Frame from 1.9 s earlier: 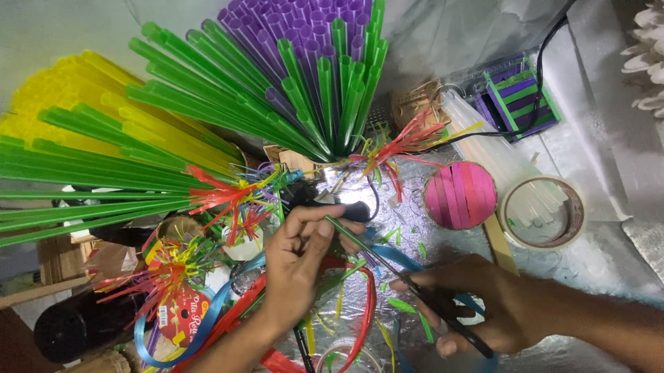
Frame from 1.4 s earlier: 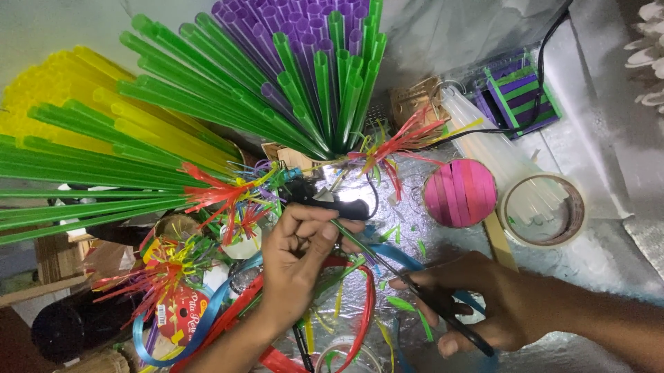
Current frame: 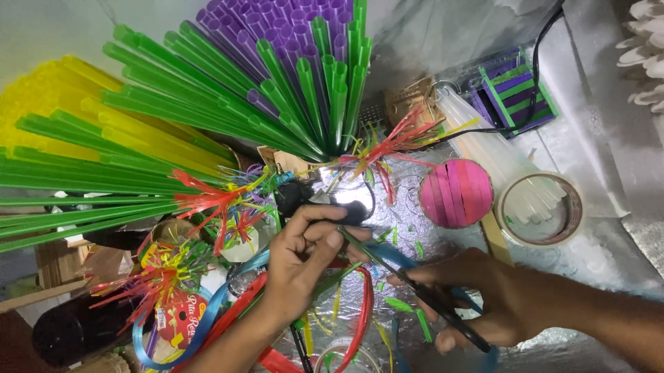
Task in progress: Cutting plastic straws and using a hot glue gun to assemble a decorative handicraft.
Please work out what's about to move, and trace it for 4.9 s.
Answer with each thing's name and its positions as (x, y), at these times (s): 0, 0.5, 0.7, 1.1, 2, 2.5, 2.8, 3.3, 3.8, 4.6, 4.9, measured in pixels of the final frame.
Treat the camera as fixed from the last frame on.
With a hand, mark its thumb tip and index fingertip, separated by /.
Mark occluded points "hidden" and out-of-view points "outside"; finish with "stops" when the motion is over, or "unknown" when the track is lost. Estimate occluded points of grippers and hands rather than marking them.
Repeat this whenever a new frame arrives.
black-handled scissors: (421, 292) (423, 296) (421, 294) (419, 293) (416, 290) (420, 293) (419, 295) (420, 295) (429, 278) (410, 270) (406, 274)
green plastic straw piece: (356, 241) (360, 250) (359, 249) (363, 250) (360, 247) (362, 250) (361, 251) (363, 253) (363, 242) (377, 258) (384, 259)
left hand: (339, 237)/(345, 222) (353, 249)/(360, 245) (357, 252)/(364, 246) (363, 254)/(367, 252) (376, 262)/(383, 249) (372, 258)/(379, 267) (374, 260)/(379, 274) (372, 261)/(376, 280) (371, 256)/(388, 241) (375, 272)/(400, 257) (378, 271)/(404, 250)
right hand: (435, 347)/(414, 313) (446, 354)/(388, 289) (436, 354)/(389, 290) (436, 350)/(388, 288) (422, 342)/(426, 316) (433, 351)/(387, 292) (435, 354)/(389, 300) (432, 354)/(387, 293) (426, 321)/(416, 281) (437, 286)/(395, 286) (435, 296)/(404, 295)

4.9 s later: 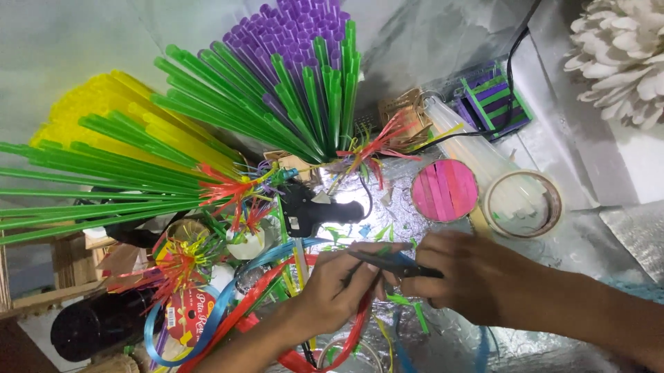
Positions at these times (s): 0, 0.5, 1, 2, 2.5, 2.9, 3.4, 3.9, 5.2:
black-handled scissors: (403, 268) (427, 249) (432, 237) (424, 257) (422, 247) (418, 250) (416, 265) (414, 271) (419, 239)
green plastic straw piece: (382, 253) (394, 272) (408, 279) (406, 284) (410, 277) (413, 280) (411, 286) (405, 281) (403, 269)
left hand: (375, 260)/(399, 242) (388, 284)/(389, 278) (396, 289)/(399, 272) (404, 291)/(403, 277) (392, 285)/(398, 277) (404, 286)/(396, 281) (405, 299)/(403, 277) (401, 282)/(397, 282) (390, 278)/(402, 273)
right hand: (430, 288)/(401, 287) (427, 296)/(423, 284) (424, 272)/(421, 270) (426, 281)/(414, 279) (416, 277)/(412, 269) (414, 277)/(424, 279) (415, 287)/(420, 282) (412, 289)/(408, 283) (414, 266)/(403, 264)

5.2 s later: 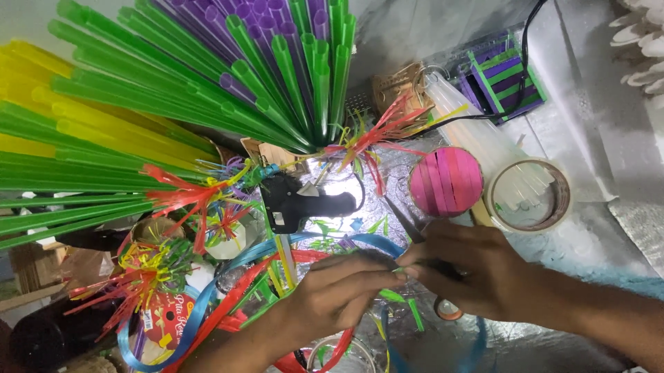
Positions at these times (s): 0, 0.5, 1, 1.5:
black-handled scissors: (418, 238) (418, 251) stops
green plastic straw piece: (400, 271) (404, 288) stops
left hand: (385, 281)/(399, 277) (387, 284)/(403, 284) (400, 301)/(399, 285) (398, 300)/(395, 292)
right hand: (413, 269)/(400, 266) (418, 292)/(404, 279) (418, 290)/(413, 285) (414, 288)/(410, 289)

